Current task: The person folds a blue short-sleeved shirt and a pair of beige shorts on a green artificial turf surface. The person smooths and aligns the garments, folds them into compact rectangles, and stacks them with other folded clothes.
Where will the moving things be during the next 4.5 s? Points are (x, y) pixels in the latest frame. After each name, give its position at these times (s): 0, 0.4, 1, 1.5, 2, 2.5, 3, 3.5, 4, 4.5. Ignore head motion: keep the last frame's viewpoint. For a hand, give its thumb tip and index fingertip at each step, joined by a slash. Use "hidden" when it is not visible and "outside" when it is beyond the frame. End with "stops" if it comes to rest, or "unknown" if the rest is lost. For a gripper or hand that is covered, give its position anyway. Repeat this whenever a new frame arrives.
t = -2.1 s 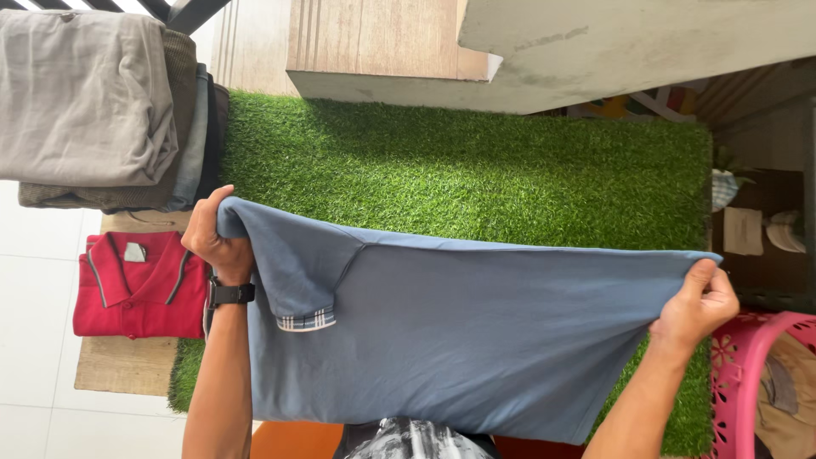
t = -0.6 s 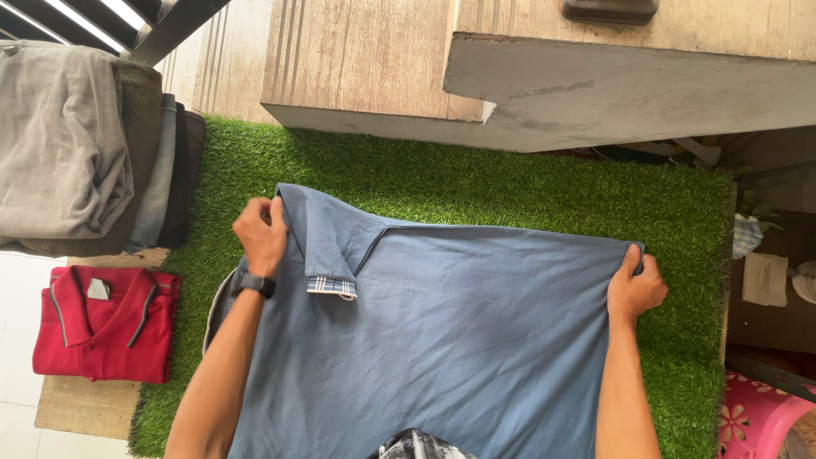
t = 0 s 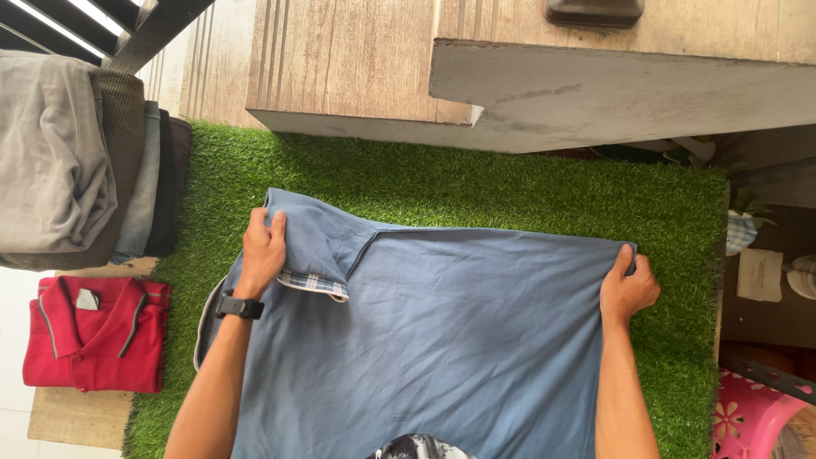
blue short-sleeved polo shirt with plaid trim: (431, 347) (431, 345) (432, 345) (424, 344) (419, 345) (421, 345) (415, 334) (406, 336) (409, 338) (395, 346)
left hand: (280, 214)/(273, 218) (293, 158)/(302, 165) (297, 147)/(305, 146) (363, 174)/(349, 165) (382, 155)/(371, 146) (392, 153)/(376, 138) (325, 155)/(319, 130) (322, 144)/(322, 132) (301, 176)/(287, 149) (190, 307)/(196, 314)
right hand: (625, 246)/(624, 260) (624, 246)/(622, 263) (626, 243)/(623, 260) (628, 240)/(626, 257) (629, 242)/(625, 262) (626, 243)/(624, 263) (453, 182)/(458, 170) (386, 156)/(389, 149) (405, 180)/(431, 153) (386, 250)/(390, 227)

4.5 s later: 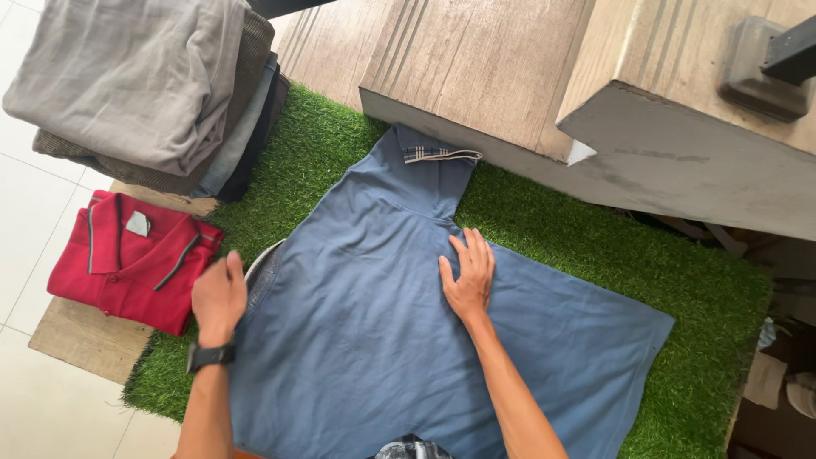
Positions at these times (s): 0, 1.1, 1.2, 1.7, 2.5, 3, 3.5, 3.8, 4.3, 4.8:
blue short-sleeved polo shirt with plaid trim: (427, 353) (425, 357) (424, 356) (425, 362) (439, 354) (447, 344) (456, 323) (459, 320) (453, 316) (453, 316)
left hand: (237, 257)/(237, 266) (240, 302)/(230, 299) (238, 298)/(229, 295) (299, 248)/(282, 232) (373, 168)/(355, 146) (373, 144)/(362, 140) (379, 106)/(357, 117) (380, 127)/(358, 119) (368, 252)/(360, 213) (323, 306)/(310, 270)
right hand: (442, 258)/(453, 238) (274, 256)/(280, 245) (271, 252)/(273, 240) (413, 252)/(426, 231) (629, 310)/(641, 306) (649, 301)/(657, 303) (670, 269)/(678, 268) (660, 267)/(678, 262) (560, 338)/(599, 322) (541, 434)/(581, 424)

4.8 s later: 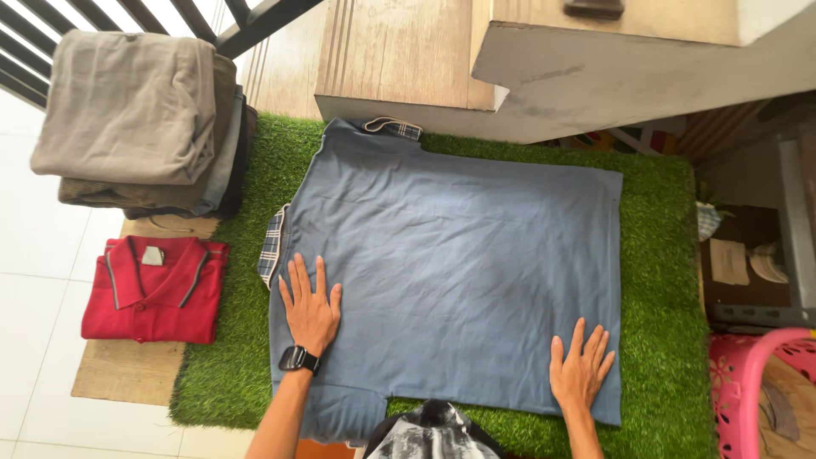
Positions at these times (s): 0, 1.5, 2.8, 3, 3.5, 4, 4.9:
blue short-sleeved polo shirt with plaid trim: (449, 275) (457, 251) (458, 254) (457, 256) (450, 249) (450, 246) (456, 228)
left hand: (337, 286)/(317, 257) (308, 372)/(281, 357) (293, 392)/(310, 383) (295, 393)/(311, 380) (298, 394)/(306, 382) (288, 364)/(298, 351) (277, 286)/(288, 283)
right hand: (556, 341)/(585, 321) (604, 377)/(613, 373) (626, 377)/(623, 371) (628, 382)/(625, 376) (627, 378)/(621, 371) (638, 352)/(632, 351) (657, 312)/(649, 314)

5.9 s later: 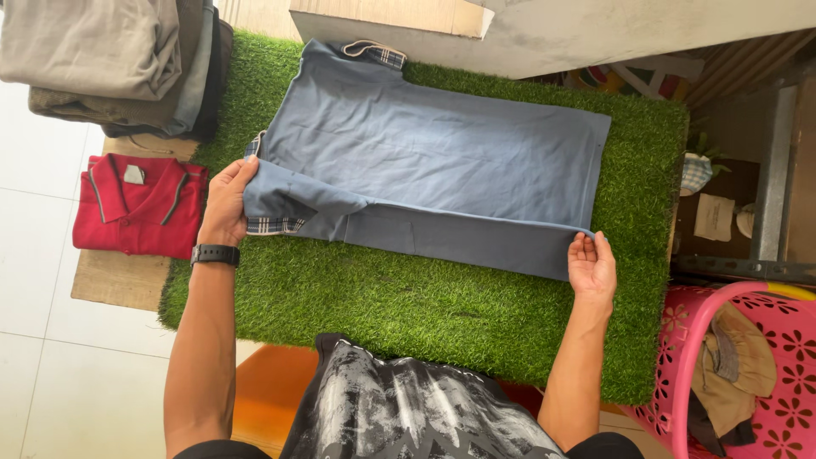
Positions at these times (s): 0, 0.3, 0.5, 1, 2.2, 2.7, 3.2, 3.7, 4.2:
left hand: (250, 159)/(259, 164) (254, 154)/(263, 158) (260, 152)/(269, 153) (255, 158)/(267, 155) (305, 241)/(305, 243) (312, 237)/(321, 247) (258, 227)/(251, 206) (274, 194)/(273, 182) (298, 153)/(288, 131)
right hand: (600, 234)/(596, 236) (591, 226)/(587, 229) (584, 219)/(579, 222) (562, 234)/(565, 228) (423, 256)/(420, 261) (373, 249)/(373, 256) (326, 238)/(350, 207) (347, 209)/(352, 209) (351, 187)/(354, 188)

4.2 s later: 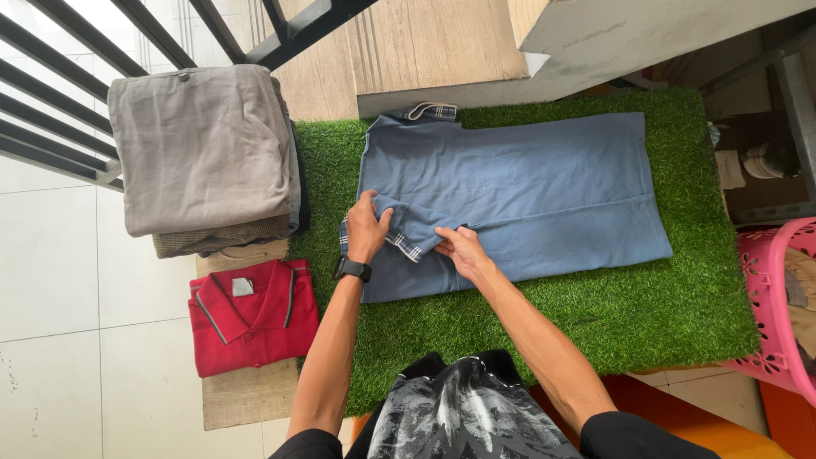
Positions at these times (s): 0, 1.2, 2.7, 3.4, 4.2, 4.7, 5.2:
left hand: (390, 211)/(374, 193) (401, 251)/(389, 218) (411, 269)/(391, 242) (399, 278)/(377, 267) (460, 284)/(429, 261) (367, 288)/(343, 303) (363, 292)/(354, 289)
right hand: (439, 228)/(440, 229) (460, 240)/(462, 224) (435, 272)/(452, 231) (448, 297)/(457, 252) (625, 251)/(648, 235) (649, 237)/(662, 242) (656, 247)/(654, 241)

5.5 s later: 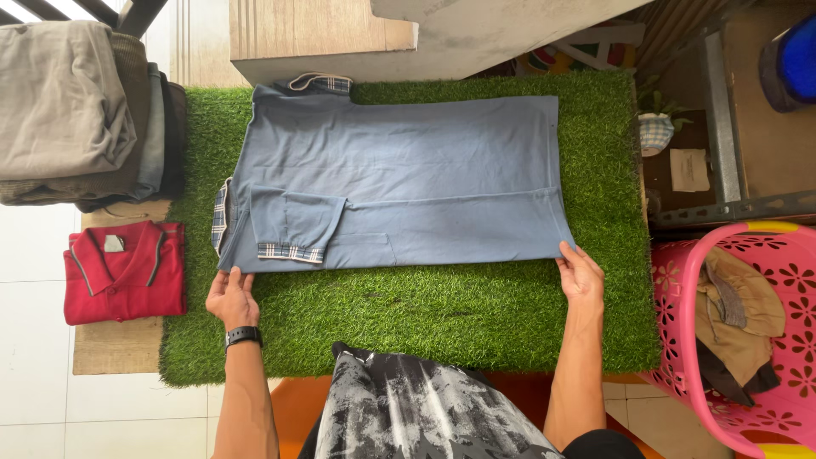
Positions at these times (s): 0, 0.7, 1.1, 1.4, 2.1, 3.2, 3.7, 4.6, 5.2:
blue short-sleeved polo shirt with plaid trim: (399, 182) (401, 184) (403, 190) (399, 189) (401, 203) (399, 205) (402, 213) (386, 193) (385, 203)
left hand: (235, 269)/(230, 264) (235, 261)/(234, 258) (231, 269)/(226, 267) (236, 268)/(225, 270) (237, 267)/(229, 264) (271, 108)/(247, 97) (290, 106)/(278, 105) (246, 96)/(238, 97) (233, 127)/(229, 126)
right hand: (564, 247)/(569, 244) (559, 247)/(559, 242) (563, 252)/(564, 246) (565, 247)/(574, 243) (479, 199)/(502, 178) (507, 139)/(526, 115) (504, 132)/(507, 113) (526, 124)/(529, 116) (533, 141)/(537, 134)

